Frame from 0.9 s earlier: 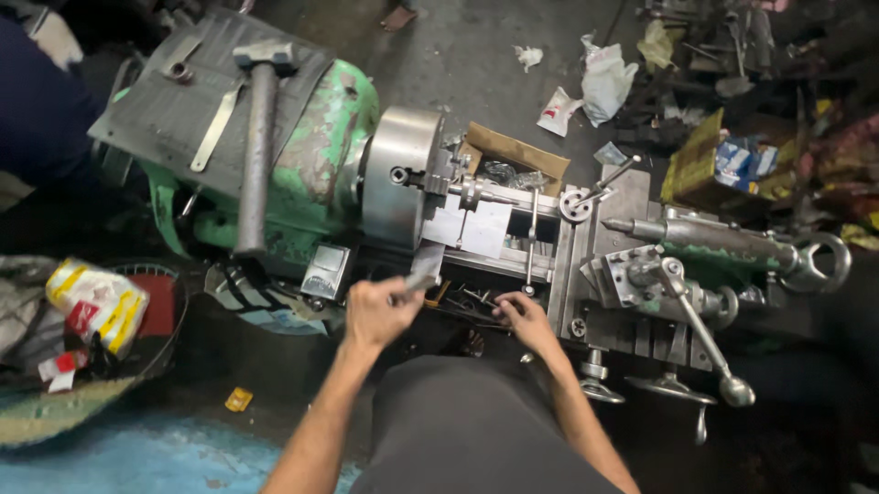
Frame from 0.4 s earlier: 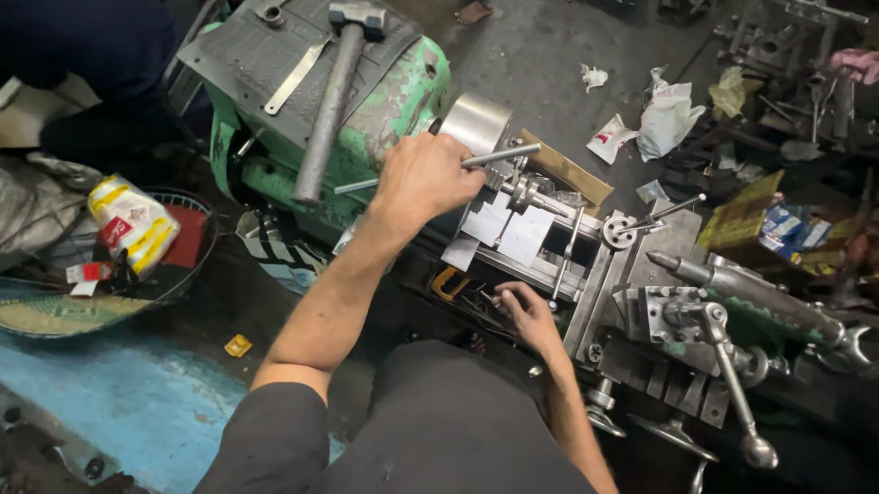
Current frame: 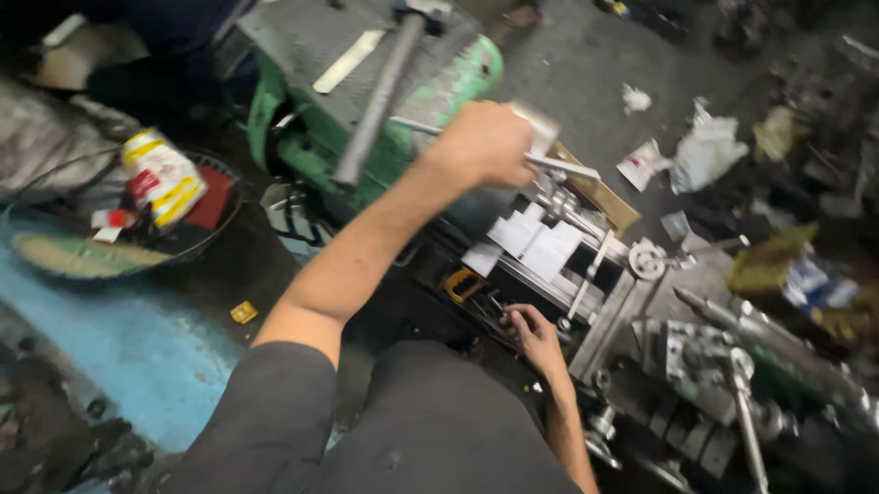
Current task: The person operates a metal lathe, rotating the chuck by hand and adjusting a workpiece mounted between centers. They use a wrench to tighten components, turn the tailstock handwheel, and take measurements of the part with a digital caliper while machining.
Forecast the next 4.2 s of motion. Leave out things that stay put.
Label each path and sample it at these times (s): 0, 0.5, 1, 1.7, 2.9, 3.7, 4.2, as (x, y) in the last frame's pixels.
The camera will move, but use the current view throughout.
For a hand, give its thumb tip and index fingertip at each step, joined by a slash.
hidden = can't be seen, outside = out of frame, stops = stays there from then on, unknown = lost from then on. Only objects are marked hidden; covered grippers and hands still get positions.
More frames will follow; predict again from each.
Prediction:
T-handle chuck key: (494, 148) (504, 152) (497, 207) (485, 233) (469, 250) (442, 256) (460, 234)
round steel lathe chuck: (529, 141) (515, 146) (503, 157) stops
left hand: (514, 168)/(499, 158) (536, 162)/(508, 155) (502, 210)/(485, 206) (487, 225)/(483, 217) (485, 256)/(480, 253) (459, 259)/(459, 250) (477, 246)/(472, 245)
right hand: (514, 314)/(507, 310) (565, 203)/(553, 187) (561, 219)/(554, 216) (620, 248)/(599, 223) (549, 317)/(548, 310) (551, 318)/(540, 312) (646, 243)/(618, 254)

